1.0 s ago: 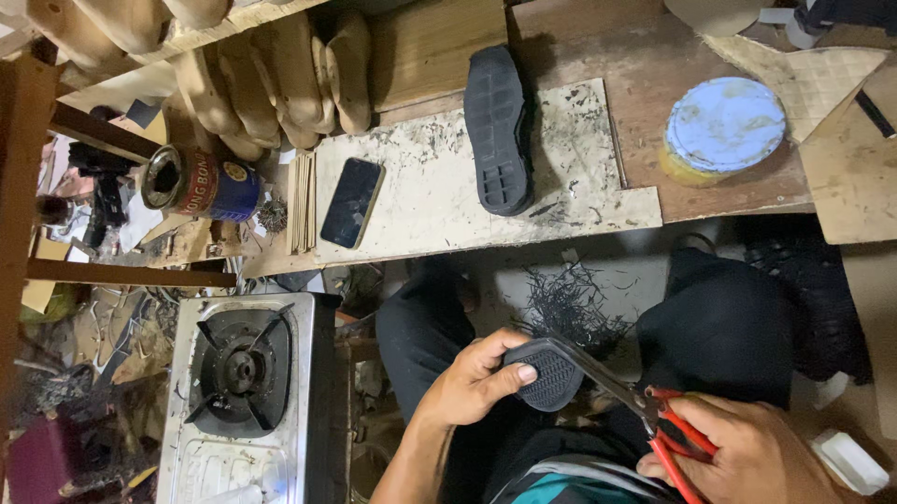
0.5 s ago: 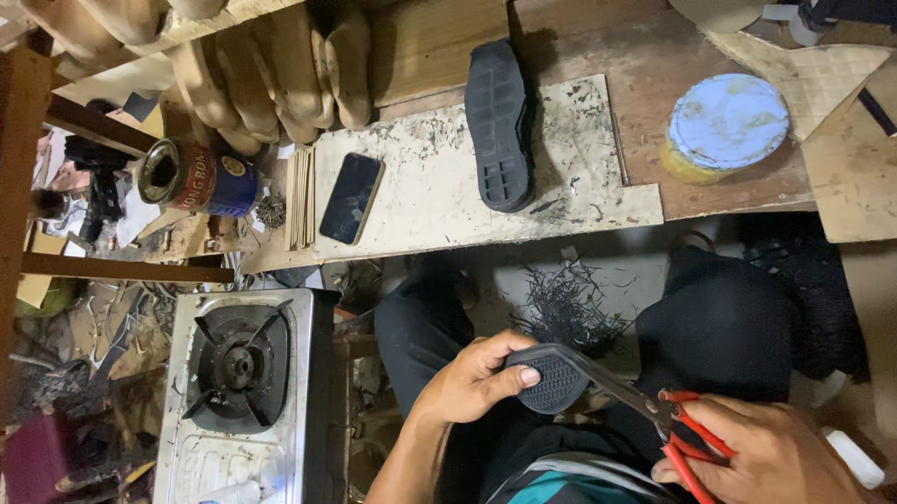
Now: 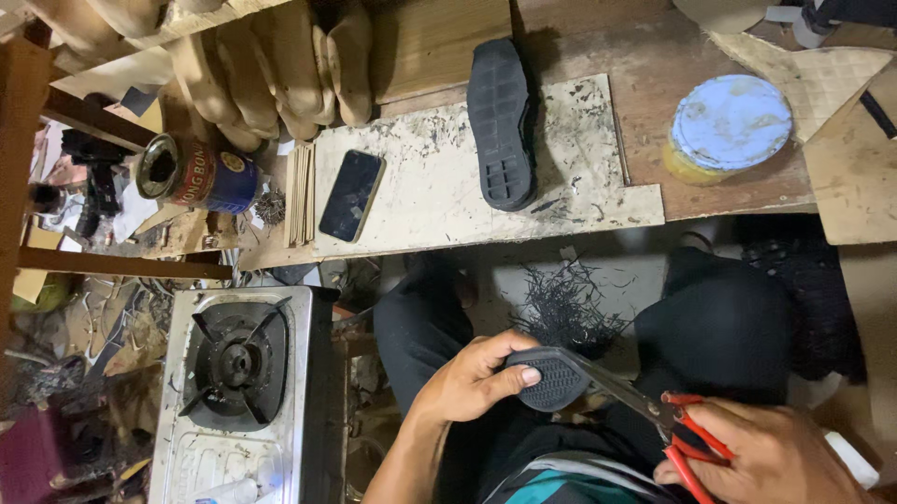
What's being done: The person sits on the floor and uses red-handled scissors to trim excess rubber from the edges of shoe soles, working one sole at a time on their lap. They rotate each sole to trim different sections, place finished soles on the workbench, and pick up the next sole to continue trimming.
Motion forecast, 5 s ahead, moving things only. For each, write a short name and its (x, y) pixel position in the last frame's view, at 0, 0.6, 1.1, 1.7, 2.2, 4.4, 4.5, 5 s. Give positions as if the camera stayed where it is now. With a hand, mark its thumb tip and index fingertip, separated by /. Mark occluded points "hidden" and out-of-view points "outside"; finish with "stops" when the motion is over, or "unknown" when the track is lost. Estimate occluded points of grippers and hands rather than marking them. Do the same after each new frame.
black rubber shoe sole: (554, 379) (605, 383) (527, 337) (477, 324) (467, 323) (503, 312) (497, 322) (512, 332)
red-handled scissors: (660, 416) (643, 350) (638, 360) (614, 384) (624, 401) (640, 365) (630, 374) (638, 398)
left hand: (535, 376)/(543, 363) (589, 397)/(590, 359) (534, 356)/(543, 333) (490, 340)/(494, 316) (491, 347)/(492, 321) (492, 315)/(479, 301) (486, 320)/(478, 295) (502, 325)/(501, 290)
right hand: (677, 487)/(680, 431) (628, 394)/(645, 390) (611, 402)/(626, 383) (599, 430)/(615, 367) (628, 455)/(637, 402) (630, 394)/(619, 375) (633, 404)/(619, 383) (640, 425)/(637, 411)

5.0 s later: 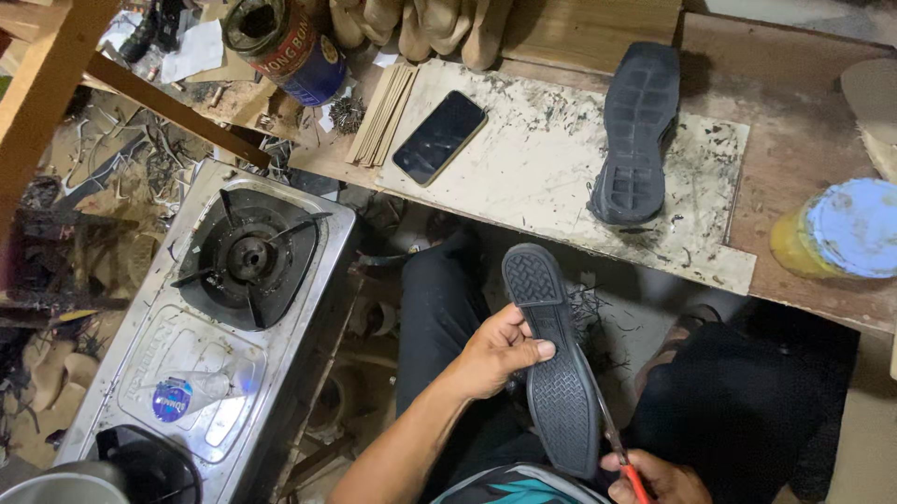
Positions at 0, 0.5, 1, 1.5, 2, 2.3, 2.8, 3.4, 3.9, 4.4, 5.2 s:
black rubber shoe sole: (556, 358) (569, 374) (563, 377) (574, 382) (562, 380) (555, 381) (544, 384) (543, 379) (539, 387) (556, 406) (552, 405)
red-handled scissors: (619, 454) (620, 444) (609, 436) (620, 442) (613, 434) (588, 424) (576, 411) (588, 414) (596, 432) (626, 466) (641, 469)
left hand: (549, 348)/(559, 314) (560, 359)/(571, 327) (564, 362)/(576, 328) (570, 374)/(582, 339) (541, 315)/(553, 303) (541, 330)/(552, 315) (532, 351)/(545, 331) (533, 369)/(544, 352) (533, 386)/(547, 362) (551, 417)/(572, 386) (540, 419)/(568, 370)
right hand: (613, 479)/(613, 465) (612, 461)/(604, 452) (603, 462)/(595, 455) (606, 453)/(593, 427) (591, 462)/(600, 444) (575, 457)/(587, 440) (549, 442)/(577, 399) (562, 455)/(590, 406) (578, 477)/(605, 425) outside/(641, 478) outside/(649, 486)

